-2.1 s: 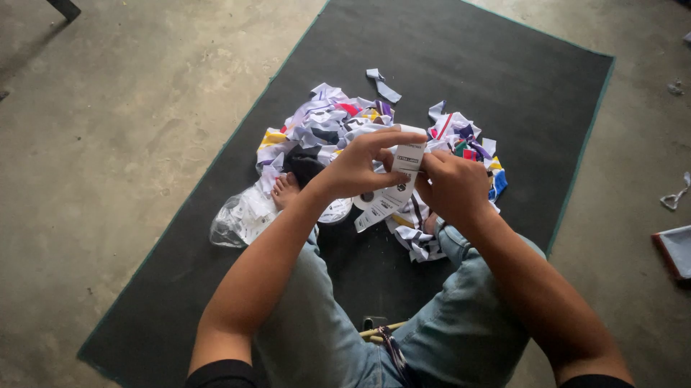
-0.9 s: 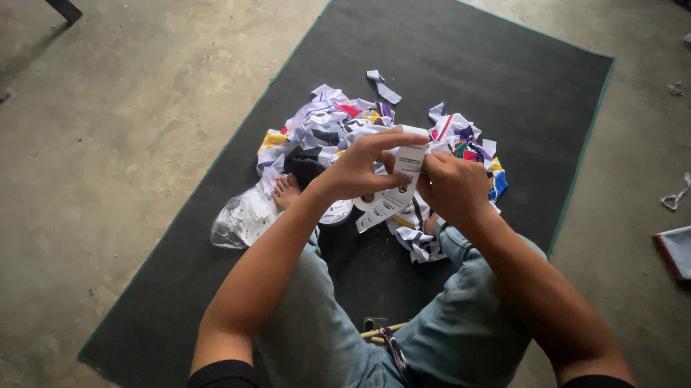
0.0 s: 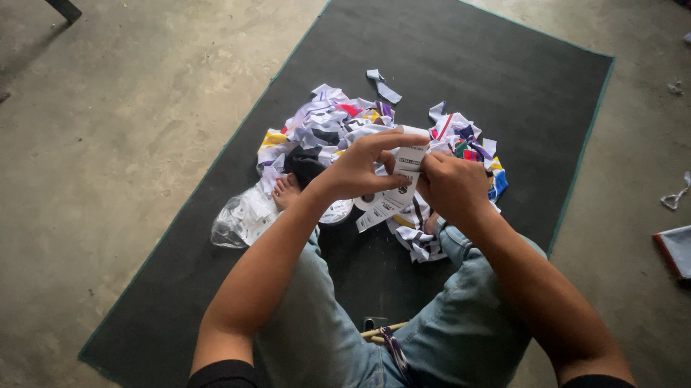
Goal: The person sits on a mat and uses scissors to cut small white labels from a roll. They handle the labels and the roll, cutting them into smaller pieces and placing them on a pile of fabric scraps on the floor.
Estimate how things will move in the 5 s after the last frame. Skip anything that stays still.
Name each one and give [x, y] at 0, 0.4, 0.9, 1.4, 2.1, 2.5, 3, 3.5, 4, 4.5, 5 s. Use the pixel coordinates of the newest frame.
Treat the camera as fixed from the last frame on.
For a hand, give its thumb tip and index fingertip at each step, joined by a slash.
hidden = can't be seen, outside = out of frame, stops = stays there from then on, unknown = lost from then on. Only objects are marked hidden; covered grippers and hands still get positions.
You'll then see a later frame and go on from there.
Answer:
white label roll with printed strip: [392, 199] [392, 200] [394, 202] [395, 203] [390, 203] [379, 191] [381, 191] [379, 188] [373, 189] [379, 193] [376, 194]
small black thread snips: [415, 171] [414, 171] [415, 171] [416, 172] [421, 167] [478, 145] hidden hidden hidden hidden hidden
left hand: [408, 181]/[427, 134] [407, 183]/[426, 137] [412, 184]/[430, 139] [413, 184]/[431, 140] [409, 178]/[425, 130] [394, 162]/[404, 116] [399, 163]/[411, 119] [400, 156]/[412, 114] [392, 156]/[405, 115] [395, 164]/[405, 122] [395, 168]/[408, 127]
right hand: [419, 172]/[427, 176] [417, 174]/[424, 175] [416, 173]/[425, 174] [418, 173]/[425, 176] [426, 168]/[436, 175] [456, 157]/[457, 151] [444, 182]/[443, 193] [446, 189]/[445, 199] [454, 212]/[455, 218] [451, 210]/[453, 215] [444, 173]/[450, 180]

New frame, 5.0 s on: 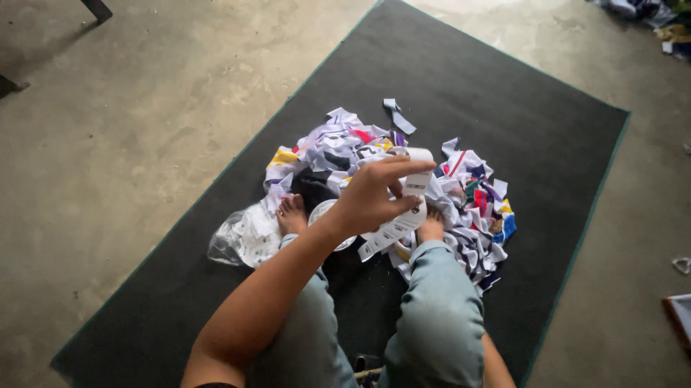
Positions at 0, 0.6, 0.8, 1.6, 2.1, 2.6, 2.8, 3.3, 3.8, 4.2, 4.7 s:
white label roll with printed strip: [396, 225] [371, 208] [377, 212] [385, 206] [385, 210] [383, 205] [369, 239] [377, 186] [379, 180] [390, 188] [387, 181]
small black thread snips: hidden [463, 178] [393, 176] [332, 226] [354, 276] [339, 245] [366, 204] [417, 124] [413, 121] [436, 112] [428, 116]
cut white label: hidden hidden hidden hidden hidden hidden hidden [394, 109] [355, 109] [328, 162] [347, 203]
left hand: [417, 201]/[435, 163] [367, 147]/[382, 132] [360, 150]/[370, 144] [344, 142]/[351, 140] [343, 142]/[351, 142] [345, 141]/[353, 142] [348, 136]/[357, 138] [407, 128]/[405, 97] [376, 120]/[366, 103] [336, 180]/[335, 174] [353, 203]/[343, 199]
right hand: [458, 207]/[463, 215] [447, 178]/[455, 176] [380, 179]/[379, 169] [324, 230]/[324, 224] [343, 272]/[337, 270] [335, 249]/[337, 244] [351, 209]/[344, 211] [402, 141]/[404, 133] [383, 140]/[388, 127] [421, 132]/[424, 120] [414, 133]/[416, 118]

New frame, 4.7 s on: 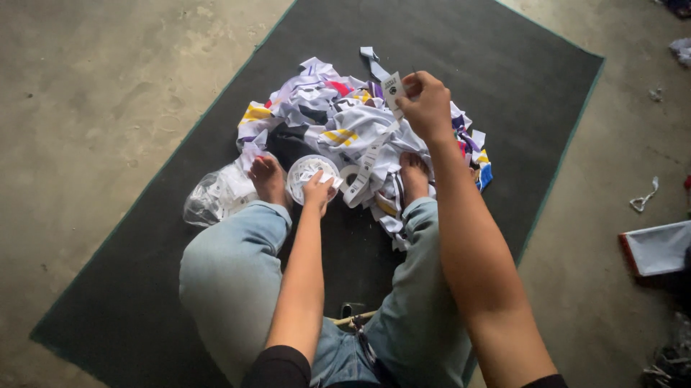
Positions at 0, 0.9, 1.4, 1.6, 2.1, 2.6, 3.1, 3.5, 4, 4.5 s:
white label roll with printed strip: [370, 156] [365, 156] [370, 157] [372, 153] [384, 148] [395, 150] [398, 151] [404, 150] [386, 163] [385, 160]
small black thread snips: [416, 80] hidden hidden hidden [451, 87] [462, 96] [468, 93] [473, 90] [453, 88] [430, 103]
left hand: [333, 177]/[322, 172] [329, 187]/[313, 173] [338, 194]/[325, 174] [354, 144]/[342, 133] [403, 136]/[399, 122] [410, 132]/[401, 129] [413, 135]/[415, 121] [418, 135]/[422, 119] [400, 138]/[417, 105] [394, 133]/[402, 72]
right hand: [400, 101]/[402, 83] [387, 97]/[388, 84] [387, 101]/[390, 84] [391, 92]/[396, 83] [409, 92]/[418, 92] [417, 102]/[426, 102] [423, 97]/[431, 99] [428, 95]/[435, 95] [433, 100]/[442, 85] [415, 116]/[420, 118]

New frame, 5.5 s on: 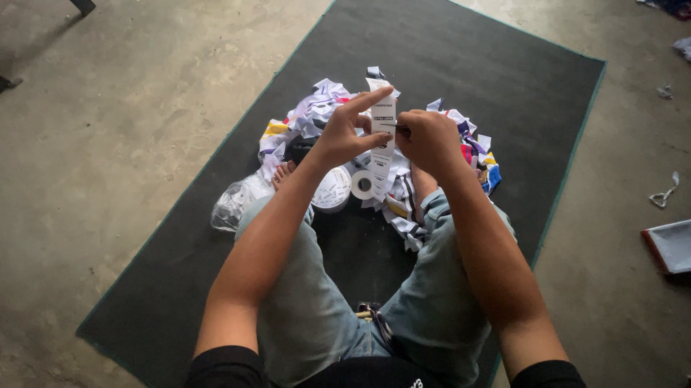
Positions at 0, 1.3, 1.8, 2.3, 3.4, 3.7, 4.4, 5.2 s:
small black thread snips: [398, 127] [397, 130] [398, 132] [396, 132] [393, 131] [394, 130] [436, 101] [427, 103]
right hand: [400, 135]/[397, 131] [398, 130]/[399, 131] [396, 130]/[398, 132] [396, 132]/[398, 133] [393, 130]/[400, 138] [394, 129]/[401, 136] [428, 115]/[428, 115] [399, 128]/[412, 120]

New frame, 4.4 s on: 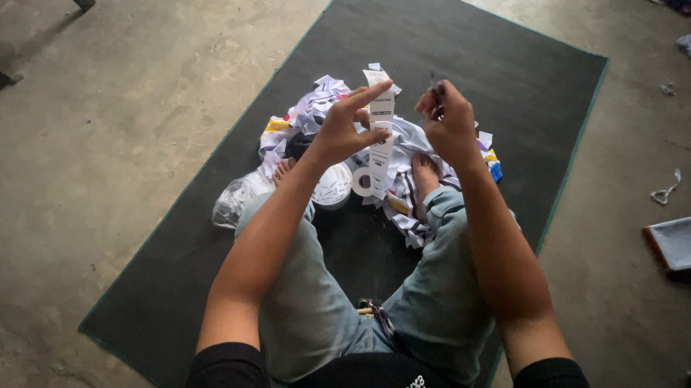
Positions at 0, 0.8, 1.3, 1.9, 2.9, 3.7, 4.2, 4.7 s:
white label roll with printed strip: [379, 160] [380, 162] [388, 152] [388, 158] [398, 153] [376, 146] stops
small black thread snips: [436, 97] [427, 99] [446, 92] [441, 104] [461, 88] [446, 79] [417, 100] [403, 109]
cut white label: hidden [381, 94] [356, 99] [324, 184] hidden hidden hidden hidden
left hand: [388, 134]/[389, 79] [396, 128]/[395, 87] [357, 121]/[363, 114] [327, 186]/[311, 167] [373, 120]/[389, 110] [389, 113]/[386, 115] [385, 115]/[390, 111] [390, 113]/[394, 108]
right hand: [428, 111]/[428, 111] [399, 124]/[412, 116] [411, 116]/[427, 109] [404, 129]/[418, 124] [426, 109]/[440, 106] [452, 73]/[432, 77] [401, 106]/[400, 90] [398, 117]/[397, 101]

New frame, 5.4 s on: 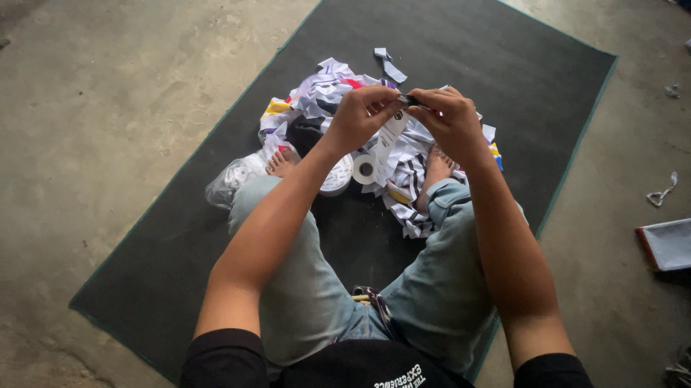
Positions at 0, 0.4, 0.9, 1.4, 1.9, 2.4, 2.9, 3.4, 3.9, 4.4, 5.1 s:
white label roll with printed strip: [384, 142] [383, 144] [385, 142] [385, 143] [383, 143] [384, 143] [387, 142] [392, 141] [392, 144] [405, 139] [407, 137]
small black thread snips: [416, 102] [416, 101] [429, 95] [419, 102] [418, 103] [415, 103] [445, 81] [432, 109] [447, 100] [462, 92] [471, 85]
left hand: [400, 103]/[407, 97] [402, 103]/[409, 98] [406, 103]/[410, 100] [406, 104]/[410, 98] [404, 106]/[412, 98] [404, 104]/[411, 97] [406, 106]/[407, 101] [402, 101]/[408, 96] [405, 101]/[408, 94] [415, 135]/[411, 126] [411, 131]/[412, 127]
right hand: [410, 110]/[406, 95] [408, 107]/[404, 94] [411, 100]/[414, 87] [410, 112]/[411, 95] [410, 112]/[409, 97] [411, 109]/[408, 96] [436, 87]/[431, 80] [409, 113]/[411, 103] [406, 112]/[412, 96] [427, 101]/[438, 89] [434, 95]/[441, 86]

